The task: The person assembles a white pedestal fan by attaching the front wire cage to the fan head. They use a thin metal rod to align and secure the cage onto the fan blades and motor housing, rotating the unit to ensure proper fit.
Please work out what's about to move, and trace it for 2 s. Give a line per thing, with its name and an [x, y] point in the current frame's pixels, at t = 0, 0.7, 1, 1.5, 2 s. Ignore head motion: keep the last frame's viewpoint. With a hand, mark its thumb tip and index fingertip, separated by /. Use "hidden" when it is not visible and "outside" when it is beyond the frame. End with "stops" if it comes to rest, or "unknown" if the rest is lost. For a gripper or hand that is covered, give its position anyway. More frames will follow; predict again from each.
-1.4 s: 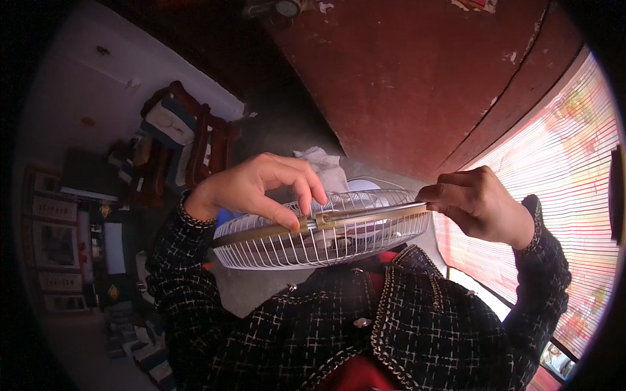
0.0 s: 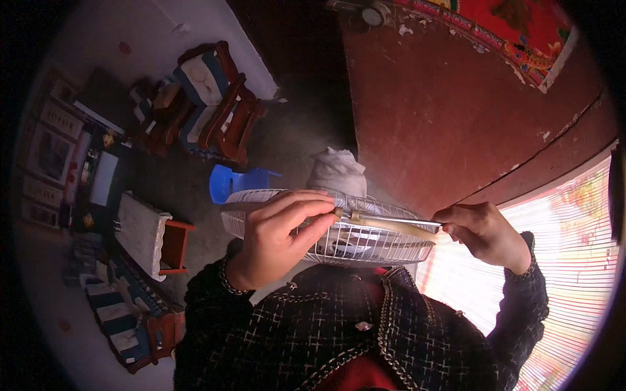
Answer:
left hand: [330, 217]/[328, 205] [339, 214]/[339, 205] [343, 213]/[344, 205] [340, 217]/[340, 206] [333, 224]/[333, 210]
right hand: [450, 229]/[439, 222] [445, 227]/[446, 218] [453, 225]/[454, 219] [437, 228]/[440, 221] [428, 228]/[429, 221]

